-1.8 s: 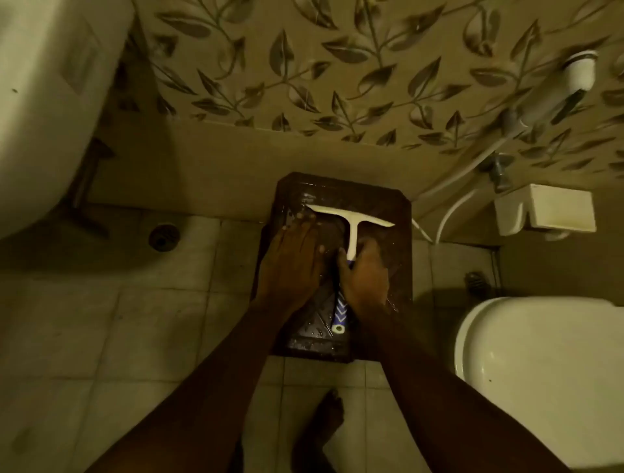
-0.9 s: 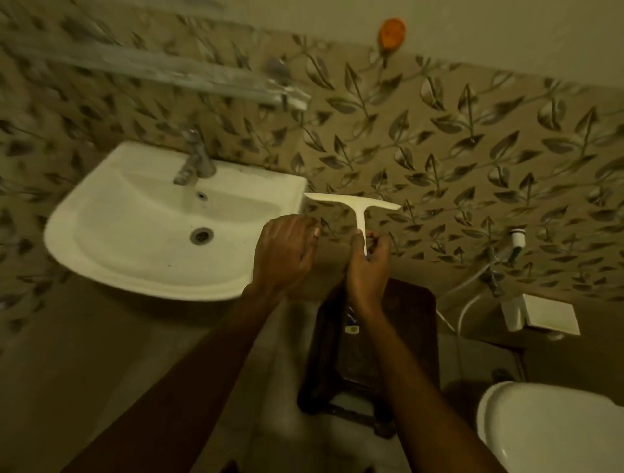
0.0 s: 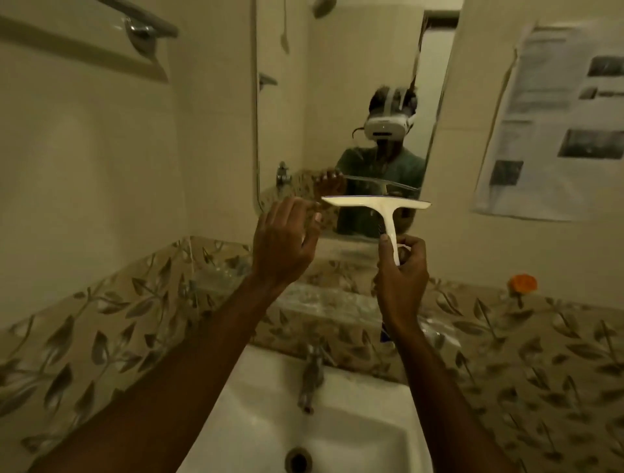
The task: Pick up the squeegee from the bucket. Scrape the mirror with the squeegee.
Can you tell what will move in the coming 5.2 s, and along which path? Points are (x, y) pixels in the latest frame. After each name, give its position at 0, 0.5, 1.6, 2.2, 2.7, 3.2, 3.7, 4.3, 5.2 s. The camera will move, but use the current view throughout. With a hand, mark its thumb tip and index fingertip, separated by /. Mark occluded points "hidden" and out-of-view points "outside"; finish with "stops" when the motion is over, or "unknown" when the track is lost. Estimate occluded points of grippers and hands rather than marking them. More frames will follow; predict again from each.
white squeegee with blue patterned handle: (391, 234) (378, 121) (391, 58) (408, 31) outside outside (400, 66) (396, 100) (402, 84)
left hand: (313, 216)/(311, 209) (277, 84)/(270, 76) (247, 38)/(261, 68) (247, 39)/(261, 67) (247, 41)/(262, 69) (247, 44)/(259, 70) (247, 47)/(259, 71) (245, 50)/(260, 76) (244, 64)/(258, 88)
right hand: (385, 236)/(388, 240) (373, 127)/(372, 126) (385, 47)/(384, 78) (403, 16)/(395, 56) outside outside (393, 48)/(391, 85) (392, 93)/(382, 125) (398, 71)/(390, 105)

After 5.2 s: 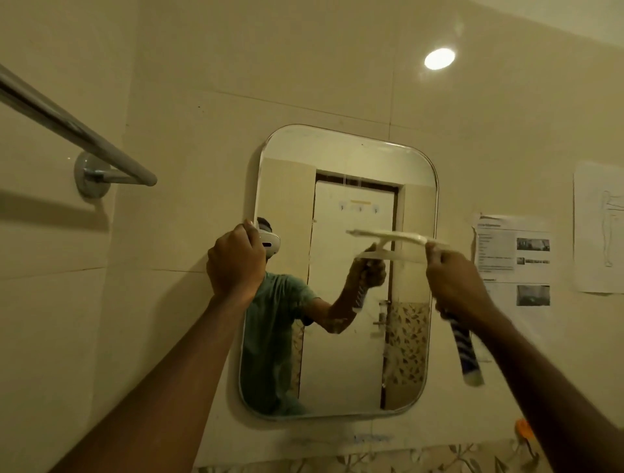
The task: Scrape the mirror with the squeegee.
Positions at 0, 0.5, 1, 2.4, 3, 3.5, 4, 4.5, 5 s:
white squeegee with blue patterned handle: (434, 256) (423, 316) (422, 307) (413, 377) (416, 387) (421, 339) (409, 280) (383, 182) (388, 168)
left hand: (246, 218)/(251, 240) (244, 228)/(248, 246) (242, 233)/(245, 249) (252, 243)/(249, 249) (251, 244)/(247, 251) (251, 245)/(248, 251) (251, 244)/(249, 247) (251, 245)/(249, 247) (251, 249)/(250, 249)
right hand: (428, 244)/(421, 271) (418, 310)/(410, 341) (418, 304)/(408, 329) (412, 376)/(400, 402) (414, 390)/(402, 417) (419, 337)/(407, 361) (409, 275)/(395, 309) (383, 165)/(372, 197) (386, 150)/(376, 184)

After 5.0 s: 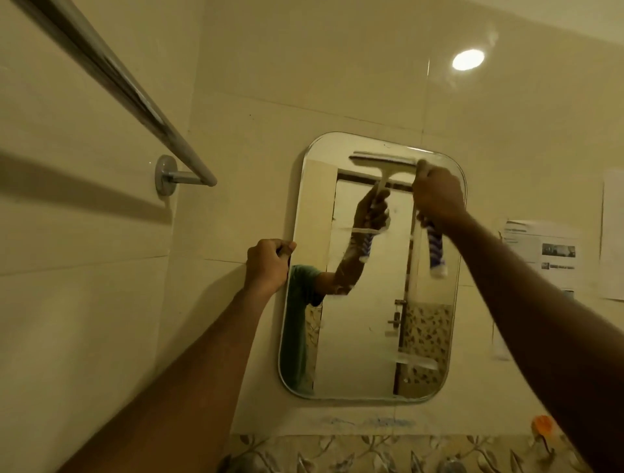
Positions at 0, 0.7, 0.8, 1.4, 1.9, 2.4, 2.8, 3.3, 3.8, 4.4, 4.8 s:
white squeegee with blue patterned handle: (423, 176) (430, 173) (427, 178) (425, 198) (410, 209) (375, 245) (385, 154) (371, 205) (365, 263) (367, 214) (393, 217)
left hand: (292, 244)/(290, 244) (293, 241)/(291, 246) (293, 242)/(291, 245) (291, 244)/(290, 244) (293, 242)/(291, 244) (294, 243)/(293, 246) (290, 245)/(292, 246) (275, 229)/(290, 250) (272, 231)/(295, 249) stops
right hand: (422, 159)/(411, 189) (426, 154)/(421, 182) (425, 167)/(419, 188) (422, 182)/(416, 208) (407, 199)/(398, 224) (370, 231)/(365, 262) (381, 139)/(379, 157) (361, 198)/(360, 220) (356, 259)/(354, 280) (362, 206)/(356, 230) (387, 208)/(381, 232)

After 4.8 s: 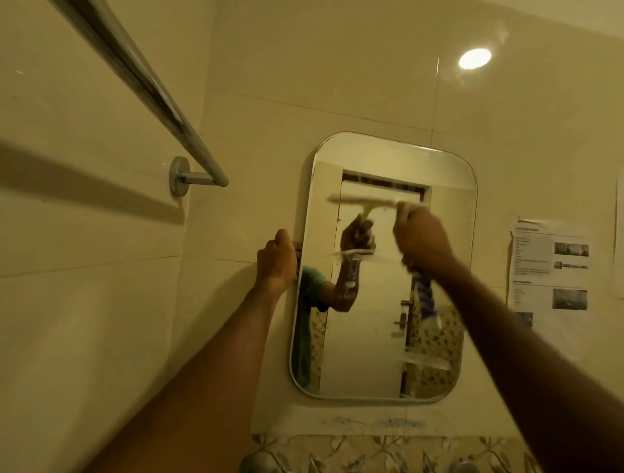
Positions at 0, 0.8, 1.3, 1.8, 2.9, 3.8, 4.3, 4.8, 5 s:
white squeegee with blue patterned handle: (405, 216) (414, 219) (383, 266) (361, 323) (431, 337) (461, 304) (443, 330) (391, 366) (398, 332)
left hand: (283, 231)/(300, 248) (285, 237)/(300, 250) (284, 231)/(303, 249) (285, 233)/(304, 248) (300, 249)/(299, 260) (299, 252)/(297, 267) (300, 251)/(299, 271) stops
right hand: (398, 207)/(392, 231) (412, 206)/(405, 235) (381, 254)/(370, 284) (356, 319)/(352, 347) (430, 336)/(419, 359) (457, 298)/(447, 326) (443, 327)/(428, 349) (390, 368)/(378, 393) (399, 327)/(386, 357)

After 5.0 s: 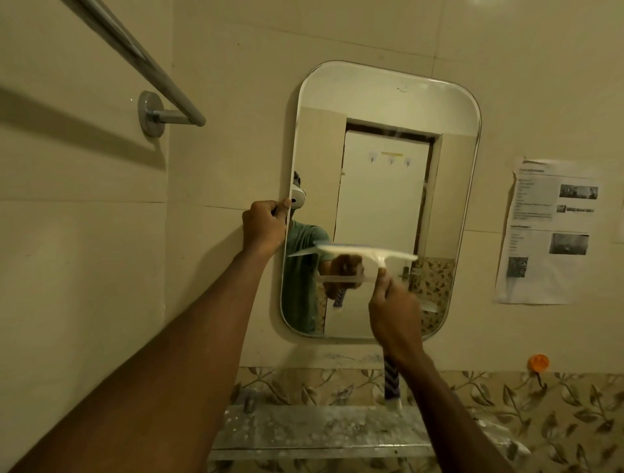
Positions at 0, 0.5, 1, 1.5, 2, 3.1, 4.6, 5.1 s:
white squeegee with blue patterned handle: (382, 273) (347, 308) (336, 314) (391, 262) (422, 249) (427, 281) (428, 338) (430, 366)
left hand: (288, 196)/(288, 218) (289, 197)/(288, 213) (288, 201)/(287, 217) (288, 206)/(287, 219) (286, 207)/(286, 219) (285, 223)/(285, 235) stops
right hand: (384, 269)/(369, 297) (343, 308)/(334, 328) (328, 321)/(326, 335) (390, 262)/(378, 286) (421, 244)/(407, 272) (424, 279)/(410, 301) (429, 338)/(419, 366) (431, 368)/(421, 396)

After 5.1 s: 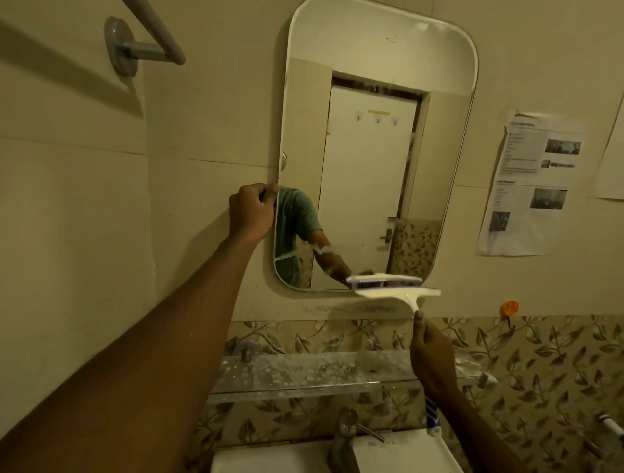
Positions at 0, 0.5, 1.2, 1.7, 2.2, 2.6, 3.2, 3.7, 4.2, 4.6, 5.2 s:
white squeegee with blue patterned handle: (416, 312) (386, 274) (366, 303) (351, 258) (335, 259) (343, 312) (390, 182) (353, 67) (448, 71) (348, 46) (403, 68)
left hand: (276, 182)/(274, 191) (275, 182)/(274, 190) (275, 183)/(275, 192) (276, 183)/(275, 192) (277, 182)/(275, 192) (278, 181)/(278, 193) (272, 118)/(275, 124) (282, 33)/(295, 59) (284, 44)/(287, 70) (279, 37)/(289, 64) (276, 44)/(290, 75)
right hand: (417, 313)/(408, 339) (387, 273)/(373, 294) (365, 306)/(355, 330) (349, 260)/(338, 283) (330, 265)/(324, 285) (340, 317)/(344, 331) (395, 185)/(393, 212) (364, 40)/(381, 72) (458, 58)/(469, 79) (355, 28)/(372, 54) (412, 51)/(424, 80)

